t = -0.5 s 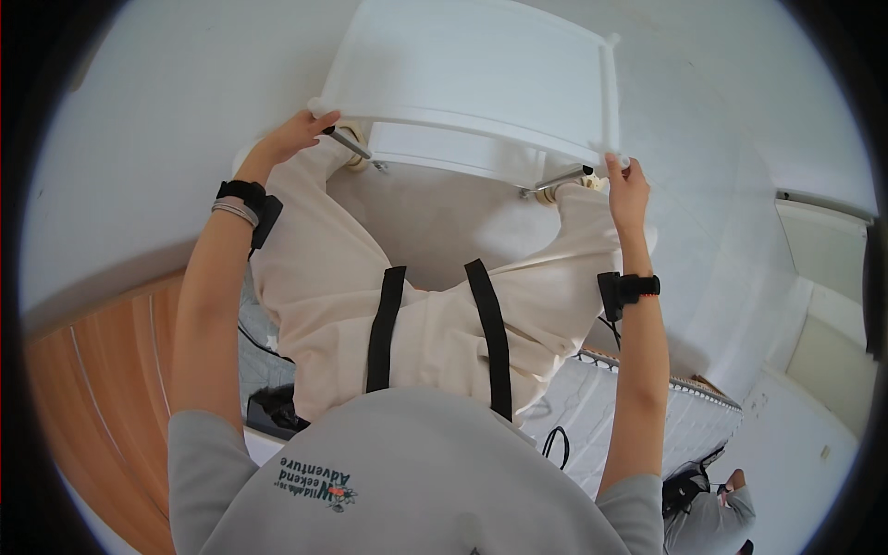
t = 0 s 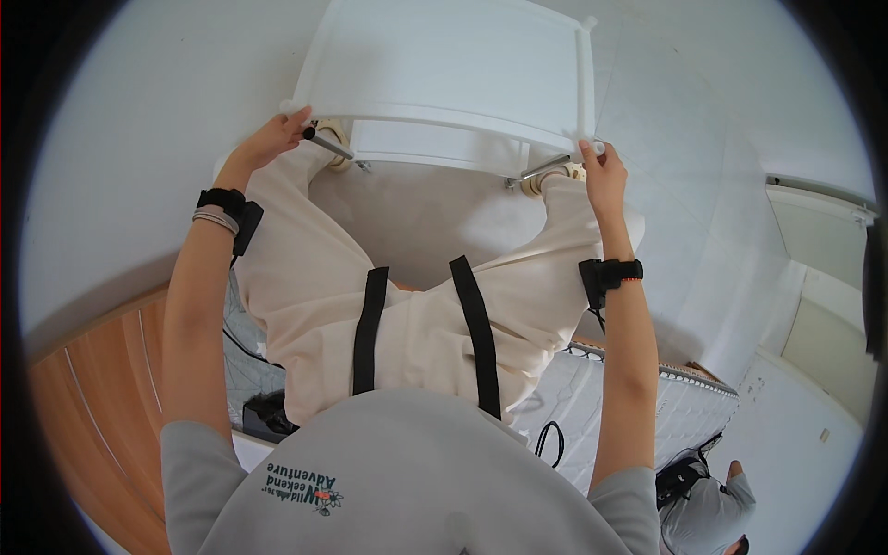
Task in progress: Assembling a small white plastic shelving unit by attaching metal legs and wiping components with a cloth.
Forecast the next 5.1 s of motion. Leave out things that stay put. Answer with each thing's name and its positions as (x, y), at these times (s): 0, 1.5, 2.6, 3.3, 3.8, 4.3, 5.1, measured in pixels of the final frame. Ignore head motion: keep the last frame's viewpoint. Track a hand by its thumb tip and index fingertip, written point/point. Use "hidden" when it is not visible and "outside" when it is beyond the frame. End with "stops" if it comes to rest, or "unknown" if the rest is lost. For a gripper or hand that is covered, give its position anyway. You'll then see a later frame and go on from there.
left hand: (307, 108)/(302, 122) (317, 113)/(310, 125) (305, 93)/(308, 112) (314, 102)/(313, 131) (313, 104)/(310, 125) (317, 102)/(322, 124) (308, 79)/(310, 103)
right hand: (582, 142)/(593, 147) (592, 158)/(581, 157) (583, 122)/(594, 142) stops

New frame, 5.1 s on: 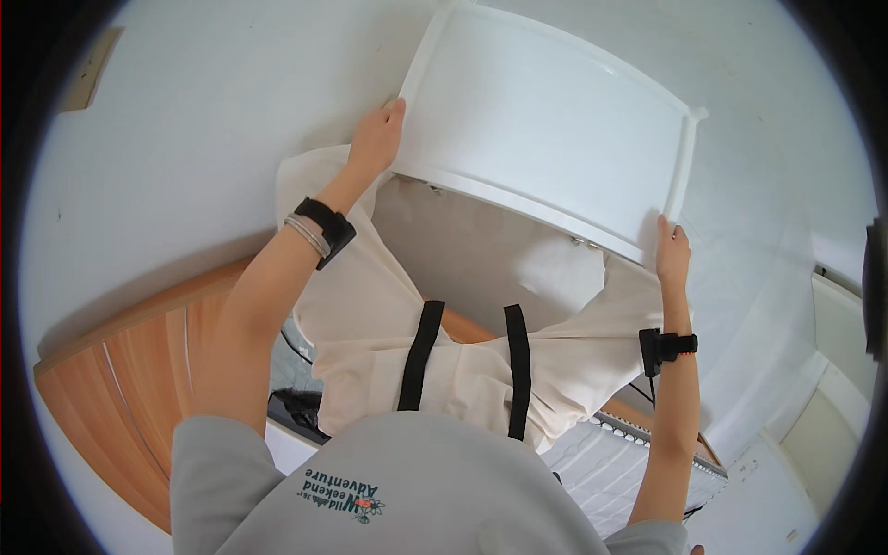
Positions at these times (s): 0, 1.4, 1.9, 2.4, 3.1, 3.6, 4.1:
left hand: (401, 99)/(398, 121) (368, 111)/(368, 87) (401, 105)/(390, 126) (392, 110)/(385, 142) (404, 120)/(402, 144) (393, 131)/(390, 158) (389, 134)/(389, 132)
right hand: (662, 216)/(664, 233) (665, 211)/(663, 226) (657, 213)/(661, 227) (652, 217)/(657, 228) (651, 225)/(650, 236) (652, 230)/(649, 251) (650, 209)/(661, 218)

